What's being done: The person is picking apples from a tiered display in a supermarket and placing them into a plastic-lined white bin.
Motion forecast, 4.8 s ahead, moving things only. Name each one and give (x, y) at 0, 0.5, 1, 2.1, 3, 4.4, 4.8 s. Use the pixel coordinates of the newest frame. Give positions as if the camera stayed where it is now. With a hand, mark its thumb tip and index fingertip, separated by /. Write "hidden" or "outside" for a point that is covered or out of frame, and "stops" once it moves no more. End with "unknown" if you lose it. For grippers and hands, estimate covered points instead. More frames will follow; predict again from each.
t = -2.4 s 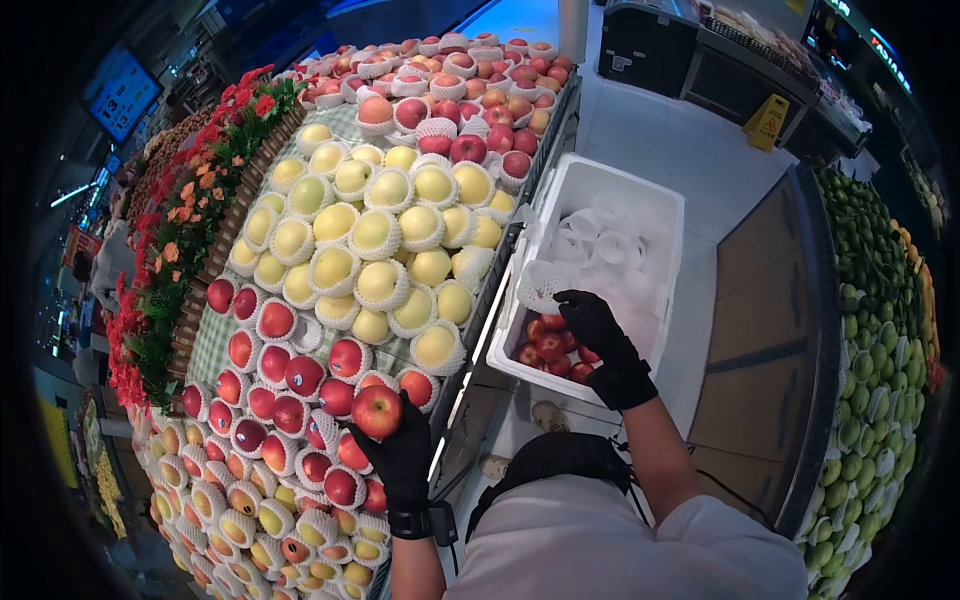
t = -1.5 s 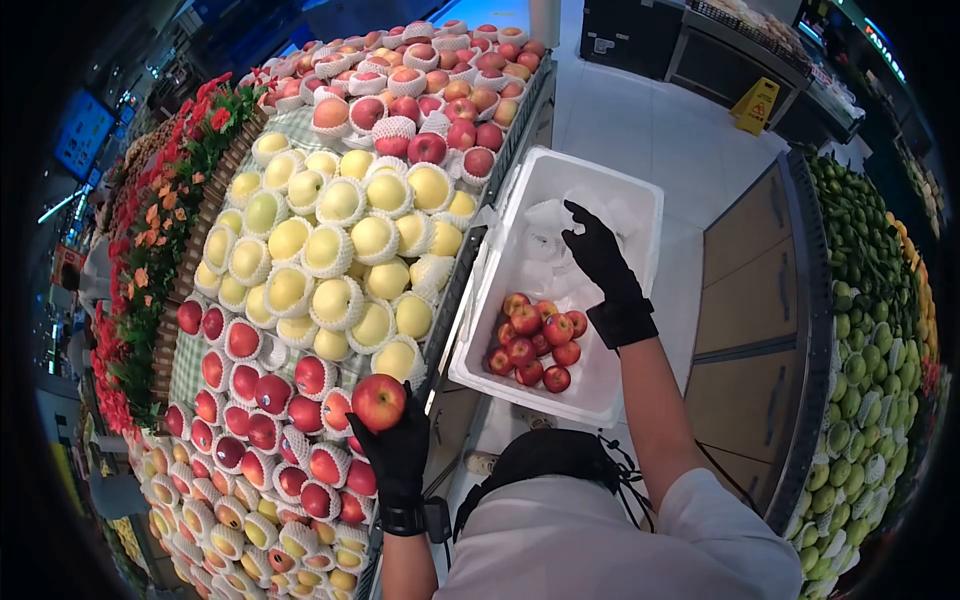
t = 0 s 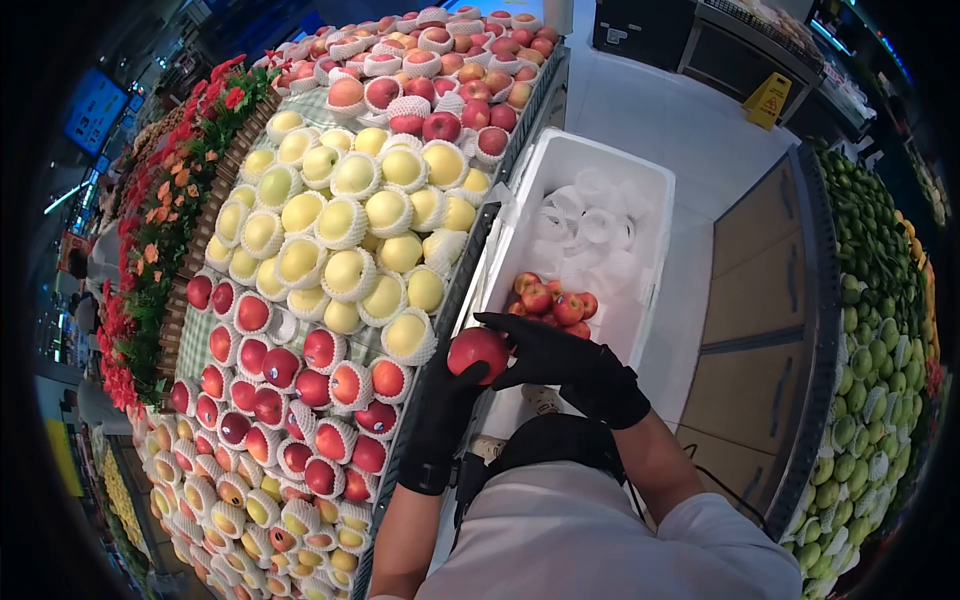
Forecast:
red apple with blue sticker: (477, 355) (480, 347) (544, 307) (568, 336) (563, 341) hidden hidden
left hand: (486, 368)/(475, 335) (510, 376)/(464, 324) (480, 354)/(461, 325) (466, 367)/(457, 345) (446, 375)/(434, 357) (370, 412)/(367, 396) (316, 459)/(313, 445)
right hand: (494, 387)/(478, 318) (488, 387)/(481, 316) (540, 346)/(543, 286) (564, 341)/(567, 332) (558, 328)/(556, 327) (432, 326)/(421, 297) (391, 370)/(378, 340)

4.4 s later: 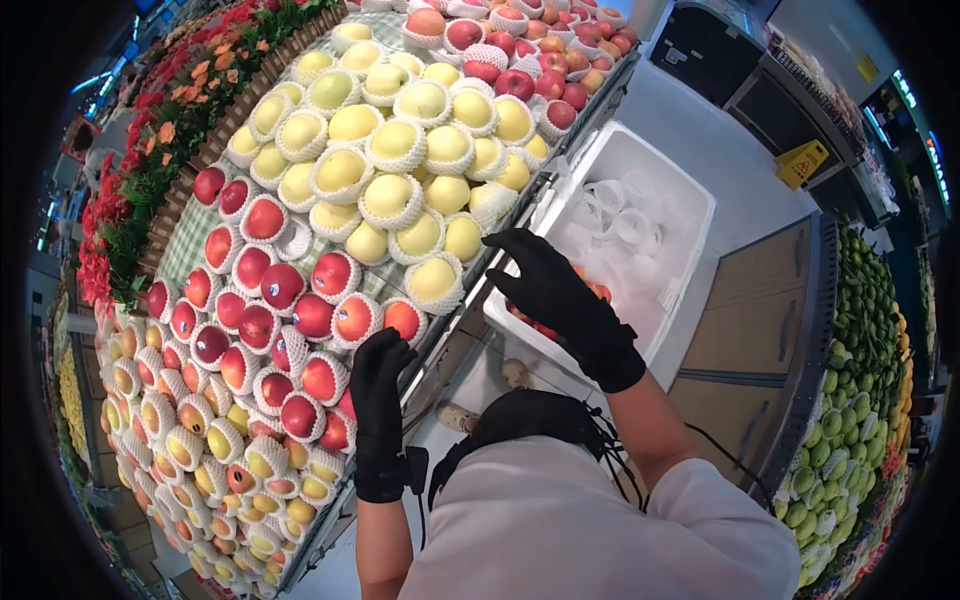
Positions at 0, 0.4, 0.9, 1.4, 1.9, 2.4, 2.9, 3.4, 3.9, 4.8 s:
white foam fruit net: (163, 303) (163, 303) (163, 303) (163, 303) (163, 303) (163, 303) (163, 303) (163, 303) (163, 312) (144, 320)
left hand: (396, 354)/(394, 335) (316, 398)/(313, 381) (274, 448)/(275, 433) (262, 469)/(268, 455) (259, 462)/(257, 450) (252, 454)/(249, 443) (246, 459)/(243, 447) (232, 449)/(230, 438) (234, 446)/(234, 434) (224, 437)/(221, 425)
right hand: (493, 273)/(490, 240) (438, 311)/(432, 274) (369, 360)/(352, 326) (327, 387)/(310, 358) (292, 377)/(281, 347) (249, 353)/(222, 332) (205, 343)/(178, 319) (169, 328)/(146, 293) (169, 322)/(145, 289) (153, 334)/(135, 292)

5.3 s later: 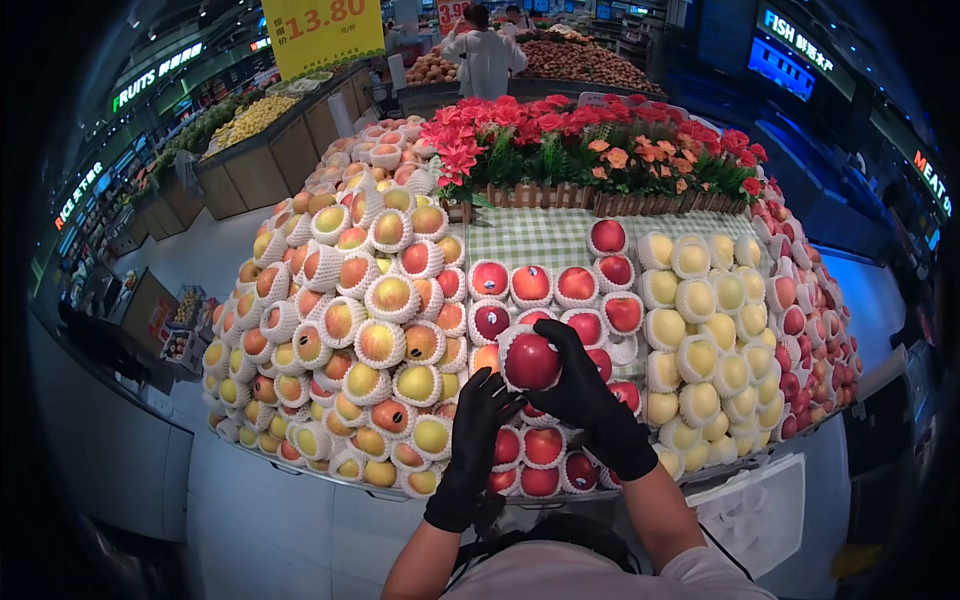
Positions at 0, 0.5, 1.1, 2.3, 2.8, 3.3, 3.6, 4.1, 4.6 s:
dark red apple with blue sticker: (531, 360) (563, 396) (611, 408) (594, 401) (580, 400) (571, 398) (572, 394) (566, 392) (557, 397)
white foam fruit net: (518, 346) (563, 376) (611, 384) (605, 373) (589, 372) (587, 376) (589, 373) (598, 377) (589, 384)
left hand: (492, 399)/(485, 371) (559, 419)/(537, 373) (613, 432)/(586, 375) (602, 430)/(571, 381) (598, 431)/(561, 381) (582, 423)/(548, 379) (580, 423)/(542, 377) (573, 419)/(540, 377) (543, 412)/(533, 379)
right hand: (527, 397)/(538, 330) (556, 435)/(591, 359) (620, 411)/(623, 372) (625, 391)/(621, 370) (606, 399)/(603, 377) (596, 410)/(598, 382) (593, 417)/(600, 383) (595, 391)/(597, 379) (594, 392)/(594, 377)

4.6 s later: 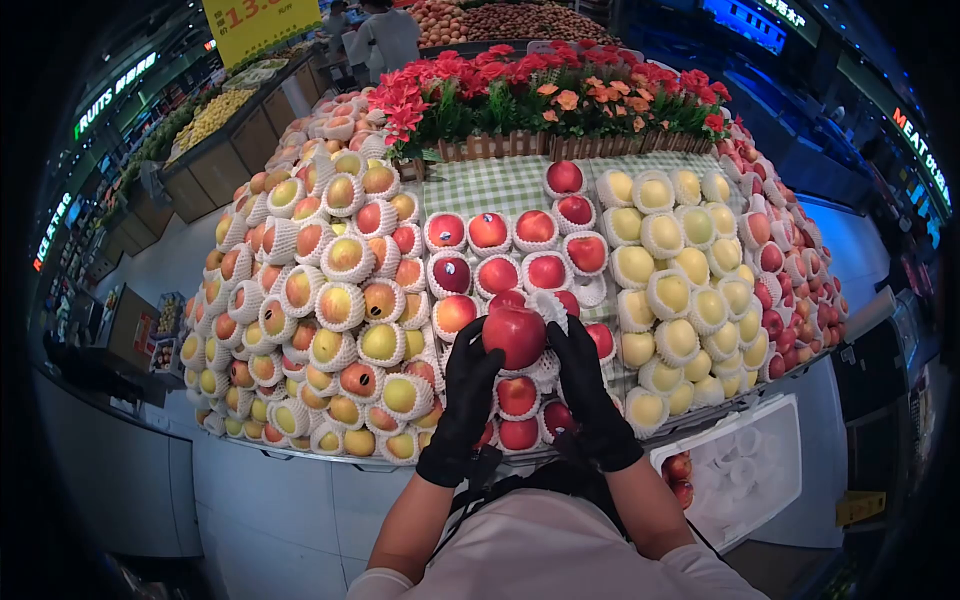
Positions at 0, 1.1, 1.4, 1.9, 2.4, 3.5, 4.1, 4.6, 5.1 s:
white foam fruit net: (549, 322) (553, 332) (558, 335) (557, 337) (572, 337) (573, 344) (558, 354) (567, 346) (568, 353)
left hand: (499, 353)/(488, 320) (481, 343)/(491, 324) (493, 349)/(495, 327) (497, 355)/(489, 327) (531, 387)/(496, 326) (508, 361)/(490, 323) (529, 375)/(507, 341) (497, 350)/(498, 329) (527, 371)/(514, 341)
right hand: (554, 329)/(554, 315) (553, 327)/(548, 321) (557, 332)/(554, 319) (551, 335)/(553, 321) (572, 339)/(560, 318) (577, 337)/(563, 327) (559, 344)/(547, 339) (562, 340)/(554, 336) (570, 348)/(559, 336)

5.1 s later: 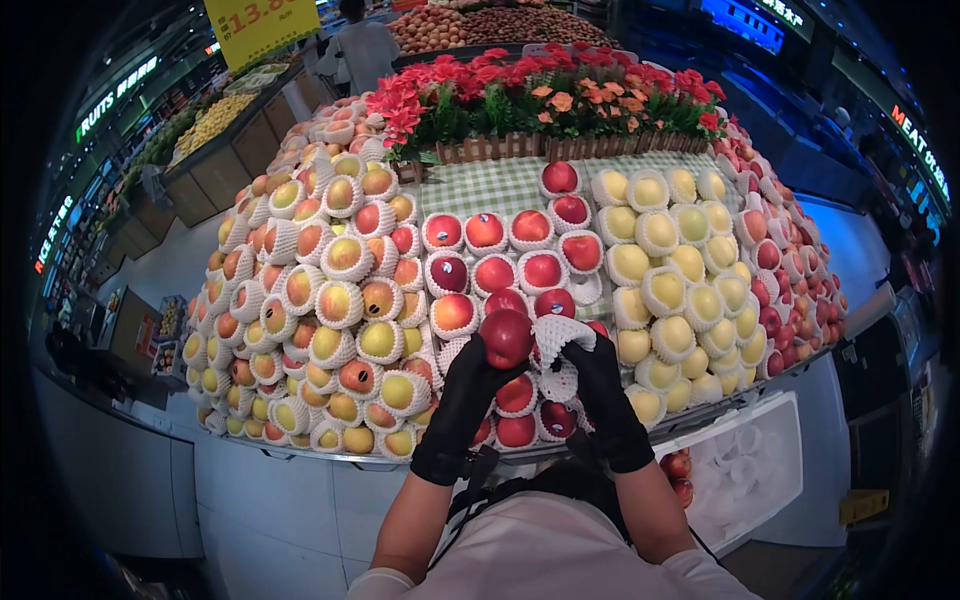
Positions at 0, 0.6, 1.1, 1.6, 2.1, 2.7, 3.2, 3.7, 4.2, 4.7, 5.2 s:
dark red apple with blue sticker: (506, 337) (489, 353) (492, 349) (488, 354) (477, 368) (477, 390) (510, 405) (584, 430) (672, 457) (706, 473) (719, 478)
white foam fruit net: (561, 346) (572, 345) (569, 349) (563, 360) (548, 368) (562, 412) (612, 418) (688, 443) (736, 458) (732, 492) (739, 484)
left hand: (521, 365)/(508, 336) (518, 376)/(507, 340) (526, 374)/(496, 331) (515, 377)/(483, 336) (505, 396)/(472, 350) (501, 419)/(478, 368) (530, 439)/(503, 375) (552, 414)/(596, 421) (676, 478)/(669, 437) (701, 493)/(708, 455) (719, 499)/(716, 463)
right hand: (562, 341)/(552, 330) (575, 332)/(569, 322) (574, 340)/(566, 331) (570, 354)/(566, 345) (563, 364)/(561, 370) (580, 403)/(589, 394) (626, 426)/(646, 419) (697, 454)/(698, 444) (729, 484)/(728, 473) (732, 501)/(728, 501) (750, 495)/(757, 483)

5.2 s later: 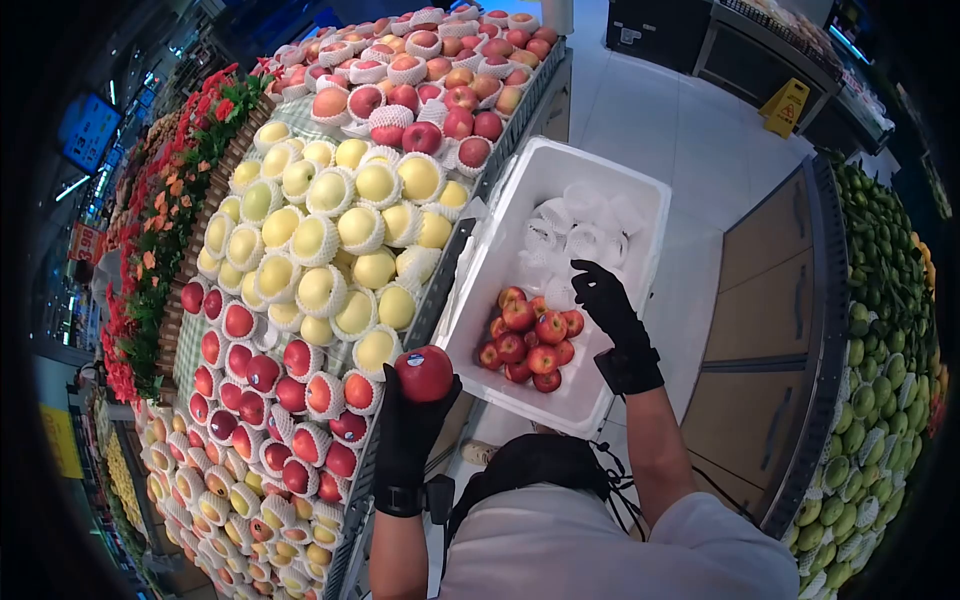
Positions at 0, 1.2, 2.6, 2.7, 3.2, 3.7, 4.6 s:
dark red apple with blue sticker: (423, 374) (554, 308) (528, 334) (527, 337) (527, 337) hidden hidden
left hand: (462, 383)/(417, 357) (426, 373)/(438, 351) (357, 405)/(380, 387) (356, 407)/(378, 388) (343, 428)/(353, 418) (306, 461)/(313, 454) (275, 499)/(282, 501)
right hand: (575, 285)/(572, 263) (542, 338)/(555, 292) (532, 335)/(531, 319) (537, 330)/(537, 317) (518, 309)/(518, 314) (436, 321)/(455, 335) (337, 396)/(349, 401)

